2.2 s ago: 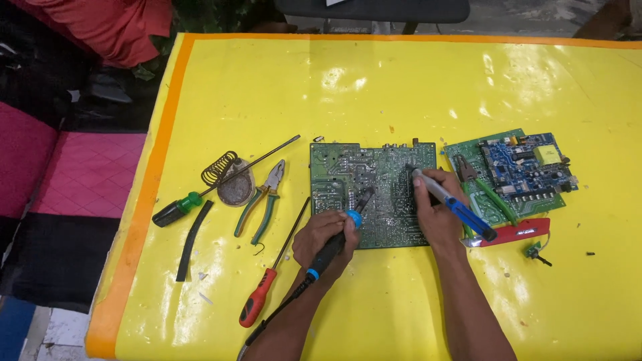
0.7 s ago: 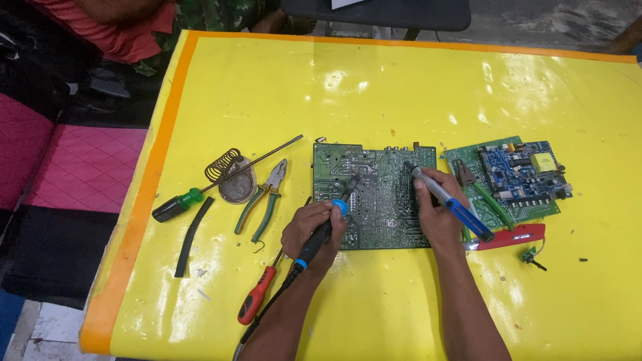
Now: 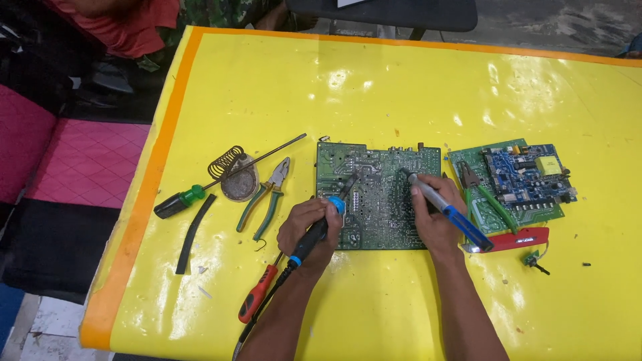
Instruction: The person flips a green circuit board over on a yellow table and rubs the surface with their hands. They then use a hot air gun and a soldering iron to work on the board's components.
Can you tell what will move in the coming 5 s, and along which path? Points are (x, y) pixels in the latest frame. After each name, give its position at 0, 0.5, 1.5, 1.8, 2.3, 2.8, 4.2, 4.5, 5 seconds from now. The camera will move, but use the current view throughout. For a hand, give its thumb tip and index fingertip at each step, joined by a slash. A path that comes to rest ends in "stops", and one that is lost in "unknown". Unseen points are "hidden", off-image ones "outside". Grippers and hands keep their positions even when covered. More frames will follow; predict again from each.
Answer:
black and blue soldering iron: (315, 234) (308, 232) (305, 231) (332, 241) (345, 250) (352, 252) (341, 247) (341, 243) (332, 239)
blue and silver pen-shaped tool: (448, 210) (459, 207) (461, 210) (462, 206) (460, 209) (470, 207) (476, 206) (462, 205) (458, 205)
left hand: (334, 205)/(325, 216) (325, 203)/(319, 214) (323, 204)/(317, 213) (356, 215)/(348, 228) (371, 227)/(359, 235) (379, 229)/(366, 237) (365, 220)/(355, 228) (366, 217)/(354, 223) (355, 212)/(344, 222)
right hand: (416, 185)/(419, 177) (420, 189)/(419, 185) (425, 188)/(425, 188) (424, 187)/(422, 188) (422, 188)/(421, 188) (430, 188)/(430, 191) (438, 183)/(437, 184) (431, 181)/(435, 179) (426, 182)/(429, 178)

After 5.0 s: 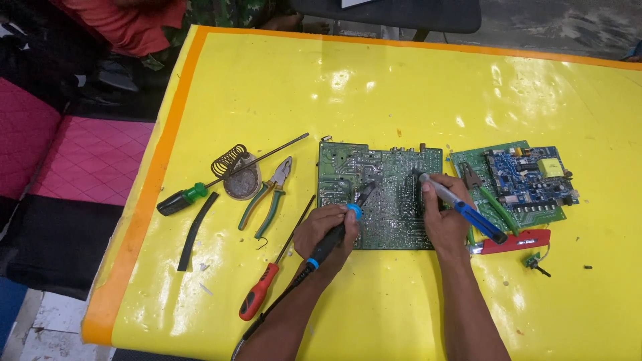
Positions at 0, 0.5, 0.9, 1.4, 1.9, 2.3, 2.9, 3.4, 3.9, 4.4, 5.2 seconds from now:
black and blue soldering iron: (333, 238) (331, 237) (332, 238) (320, 234) (327, 233) (327, 235) (331, 237) (334, 238) (336, 238) (340, 241) (343, 240)
blue and silver pen-shaped tool: (459, 206) (444, 210) (445, 213) (444, 212) (450, 211) (453, 207) (452, 209) (461, 205) (453, 210) stops
left hand: (356, 211)/(345, 220) (352, 207)/(344, 216) (354, 208)/(344, 216) (340, 206)/(330, 213) (350, 205)/(339, 215) (347, 207)/(337, 218) (352, 208)/(343, 218) (356, 212)/(345, 221) (358, 212)/(347, 220) (365, 216)/(352, 223) (366, 217)/(353, 224)
right hand: (428, 182)/(431, 178) (415, 184)/(423, 179) (414, 186)/(419, 180) (408, 188)/(413, 183) (416, 186)/(418, 182) (417, 188)/(417, 180) (427, 184)/(426, 176) (425, 186)/(423, 181) (425, 186)/(423, 179) (418, 189)/(415, 184) (423, 188)/(421, 181)

